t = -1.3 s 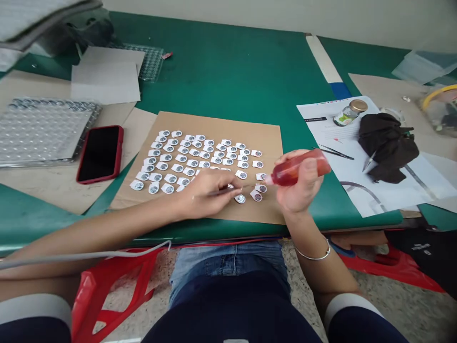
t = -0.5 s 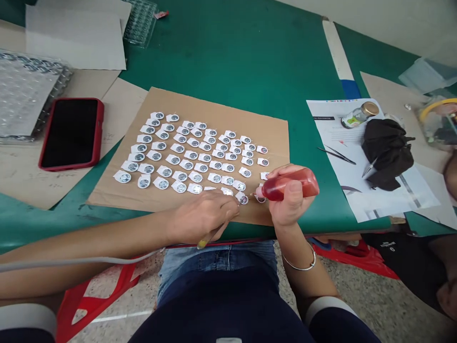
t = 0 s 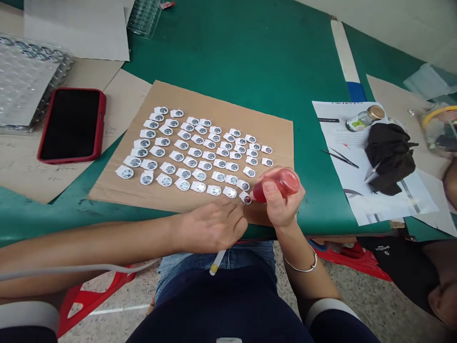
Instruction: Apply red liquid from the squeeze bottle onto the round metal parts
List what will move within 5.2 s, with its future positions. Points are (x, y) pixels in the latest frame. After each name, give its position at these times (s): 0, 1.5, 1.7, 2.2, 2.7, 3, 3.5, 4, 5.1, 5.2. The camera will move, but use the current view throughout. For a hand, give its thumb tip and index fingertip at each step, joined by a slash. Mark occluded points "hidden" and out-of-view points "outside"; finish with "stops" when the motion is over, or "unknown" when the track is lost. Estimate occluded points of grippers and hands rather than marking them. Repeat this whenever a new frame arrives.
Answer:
red squeeze bottle: (276, 186) (281, 184) (282, 184) (282, 187) (289, 200) (287, 199) (286, 199) (284, 199) (279, 201) (279, 201)
metal tweezers with yellow end: (220, 257) (219, 250) (218, 248) (219, 243) (221, 209) (220, 208) (219, 205) (220, 204) (219, 199) (219, 199)
left hand: (242, 222)/(237, 224) (240, 220)/(234, 223) (237, 217)/(232, 225) (234, 218)/(229, 227) (241, 208)/(239, 212) (240, 208)/(239, 211) (240, 206)/(240, 209) stops
right hand: (263, 185)/(263, 182) (268, 181)/(270, 178) (269, 181)/(272, 179) (266, 186)/(271, 183) (281, 198)/(282, 189) (277, 195)/(279, 188) (274, 196)/(278, 189) (273, 198)/(273, 191) (267, 200)/(270, 192) (265, 199)/(268, 192)

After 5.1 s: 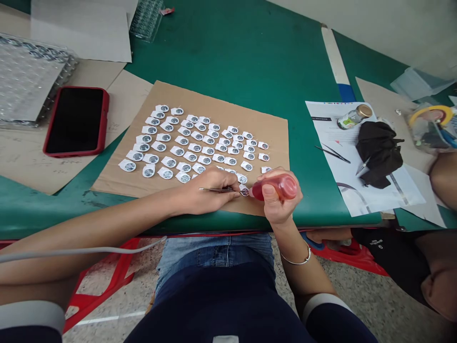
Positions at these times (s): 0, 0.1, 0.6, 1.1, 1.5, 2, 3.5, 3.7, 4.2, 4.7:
red squeeze bottle: (274, 188) (274, 187) (298, 180) (285, 143) (285, 148) (264, 154) (262, 155) (261, 155) (263, 154) (265, 154)
metal tweezers with yellow end: (218, 190) (218, 189) (217, 187) (222, 195) (222, 200) (225, 226) stops
left hand: (236, 194)/(238, 198) (236, 193)/(238, 197) (238, 191)/(239, 192) (237, 188)/(242, 186) (230, 192)/(238, 189) (238, 197)/(236, 199) stops
right hand: (262, 187)/(265, 180) (261, 186)/(264, 180) (311, 174)/(295, 171) (282, 133)/(275, 142) (284, 138)/(276, 143) (252, 153)/(253, 153) (249, 153)/(251, 154) (248, 154)/(250, 154) (250, 151)/(252, 151) (252, 152)/(255, 151)

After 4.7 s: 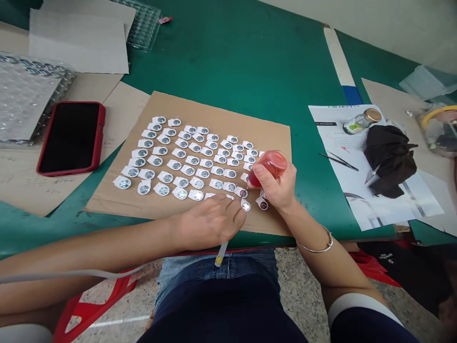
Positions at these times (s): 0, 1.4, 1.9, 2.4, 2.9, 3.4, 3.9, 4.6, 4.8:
red squeeze bottle: (267, 169) (337, 152) (344, 164) stops
metal tweezers with yellow end: (223, 250) (209, 233) (218, 233) (205, 193) (189, 161) (206, 142) (317, 143) (341, 169) (344, 167)
dark brown cloth: (390, 159) (390, 159) (390, 159) (390, 159) (390, 159) (390, 159) (390, 159) (397, 153) (401, 155)
round metal part on white tab: (241, 192) (241, 192) (241, 192) (241, 192) (241, 192) (241, 189) (327, 170) (349, 189) (347, 187)
left hand: (238, 215)/(237, 216) (219, 205)/(238, 204) (225, 206)/(241, 208) (229, 182)/(232, 178) (229, 161)/(223, 165) (233, 145)/(231, 166) (332, 161)/(318, 168) (355, 185)/(345, 185) (351, 182)/(344, 184)
right hand: (253, 168)/(256, 166) (334, 157)/(336, 140) (419, 156)/(422, 156) unknown

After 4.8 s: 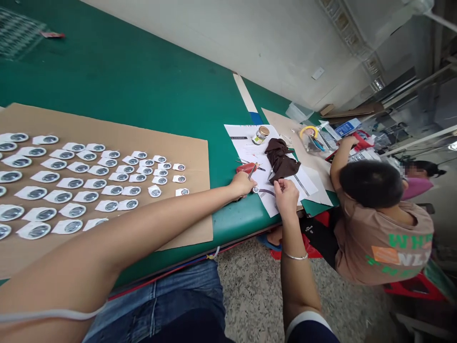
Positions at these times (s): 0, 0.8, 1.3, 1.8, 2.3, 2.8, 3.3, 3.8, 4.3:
left hand: (257, 183)/(255, 186) (257, 186)/(255, 188) (258, 195)/(254, 191) (256, 189)/(255, 191) (257, 190)/(254, 193) (257, 189)/(255, 195) (256, 186)/(255, 193) stops
right hand: (275, 182)/(275, 183) (260, 188)/(260, 191) (260, 187)/(259, 188) (261, 186)/(259, 185) (261, 185)/(265, 181) (261, 186)/(264, 175) (260, 188)/(262, 178) stops

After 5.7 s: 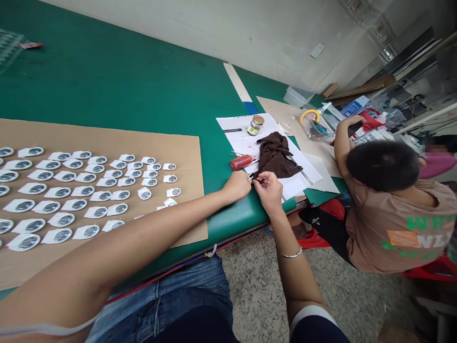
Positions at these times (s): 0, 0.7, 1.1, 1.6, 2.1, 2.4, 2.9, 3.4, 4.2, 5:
red squeeze bottle: (241, 162) (241, 162) (241, 162) (241, 162) (241, 162) (241, 162) (241, 162) (241, 162) (241, 167) (263, 175)
metal tweezers with yellow end: (251, 174) (252, 171) (250, 168) (251, 168) (221, 164) (178, 228) (139, 241) (14, 152) outside (71, 178)
round metal part on white tab: (251, 180) (251, 179) (251, 180) (250, 179) (228, 165) (193, 192) (157, 200) (144, 191) (139, 211) (139, 211)
left hand: (251, 181)/(249, 187) (251, 180)/(250, 187) (254, 180)/(250, 185) (255, 178)/(251, 182) (222, 170)/(225, 173) (168, 205)/(185, 191) (126, 223)/(143, 213) (44, 158)/(60, 169) outside/(42, 127) unknown
right hand: (256, 181)/(259, 176) (257, 178)/(264, 177) (273, 174)/(280, 174) (274, 174)/(278, 174) (262, 182)/(262, 176) (188, 200)/(194, 180) (150, 211)/(157, 191) (142, 196)/(149, 195) (245, 172)/(239, 160) (254, 172)/(266, 161)

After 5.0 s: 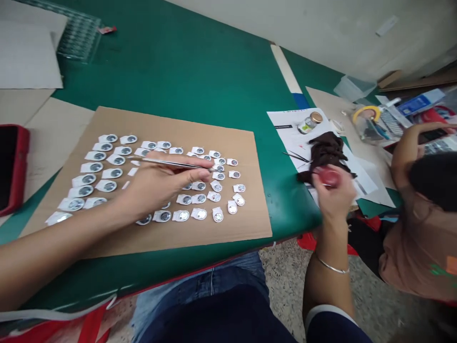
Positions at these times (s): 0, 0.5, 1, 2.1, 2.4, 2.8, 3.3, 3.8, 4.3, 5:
red squeeze bottle: (326, 177) (260, 185) (255, 188) (247, 190) (246, 190) (246, 190) (244, 194) (251, 195) (247, 195) (245, 199)
metal tweezers with yellow end: (179, 165) (196, 181) (194, 184) (193, 189) (194, 189) stops
right hand: (322, 175)/(335, 164) (256, 179)/(254, 173) (246, 185)/(249, 181) (235, 190)/(238, 184) (233, 189)/(238, 184) (233, 191)/(237, 186) (229, 192)/(235, 188) (238, 195)/(243, 188) (233, 193)/(237, 188) (230, 197)/(236, 191)

